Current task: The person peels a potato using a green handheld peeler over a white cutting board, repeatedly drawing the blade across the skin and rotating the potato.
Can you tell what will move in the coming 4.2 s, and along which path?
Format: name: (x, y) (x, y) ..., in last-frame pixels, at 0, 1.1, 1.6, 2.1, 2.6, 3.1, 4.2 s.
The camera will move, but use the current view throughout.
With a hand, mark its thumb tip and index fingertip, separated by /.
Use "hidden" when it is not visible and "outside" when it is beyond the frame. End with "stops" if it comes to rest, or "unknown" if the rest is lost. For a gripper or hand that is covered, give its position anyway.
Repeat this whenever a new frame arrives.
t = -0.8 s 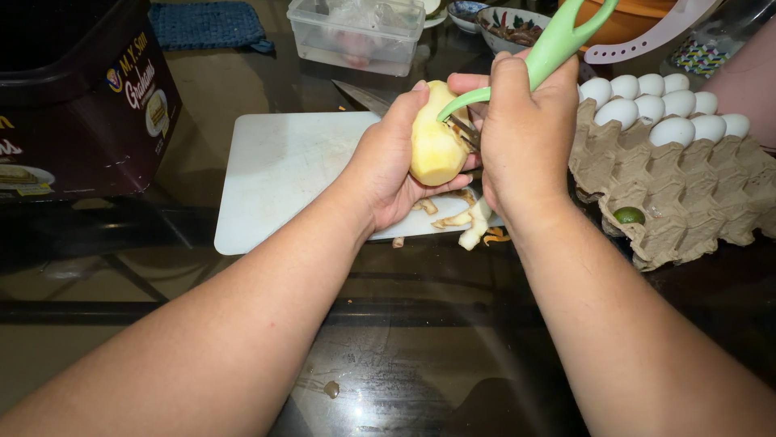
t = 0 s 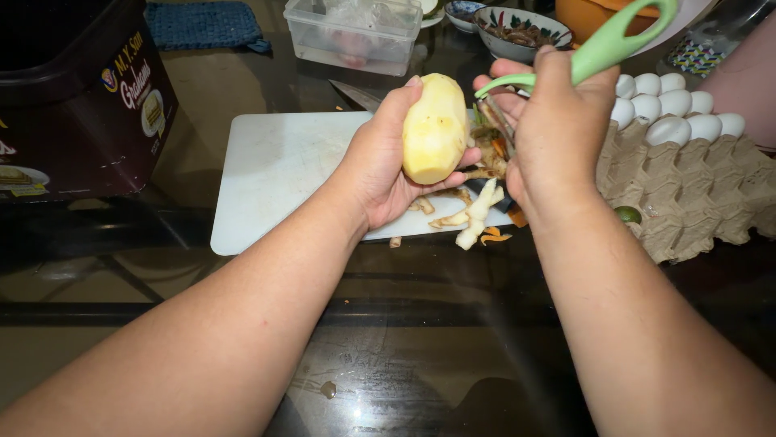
peeled yellow potato: (434, 129) (430, 121) (411, 102) (411, 104) (414, 101) (414, 101) (407, 107)
green handheld peeler: (584, 61) (608, 40) (581, 45) (587, 38) (584, 47) (575, 45) (561, 51)
left hand: (413, 78)/(459, 106) (442, 94)/(428, 83) (445, 101)/(394, 74) (384, 56)/(399, 68) (373, 50)/(425, 70) (373, 55)/(425, 66) (375, 67)/(409, 64)
right hand: (546, 48)/(559, 41) (593, 11)/(593, 18) (488, 119)/(547, 31) (514, 73)/(529, 46) (479, 100)/(513, 67) (472, 75)/(491, 73) (484, 110)/(486, 89)

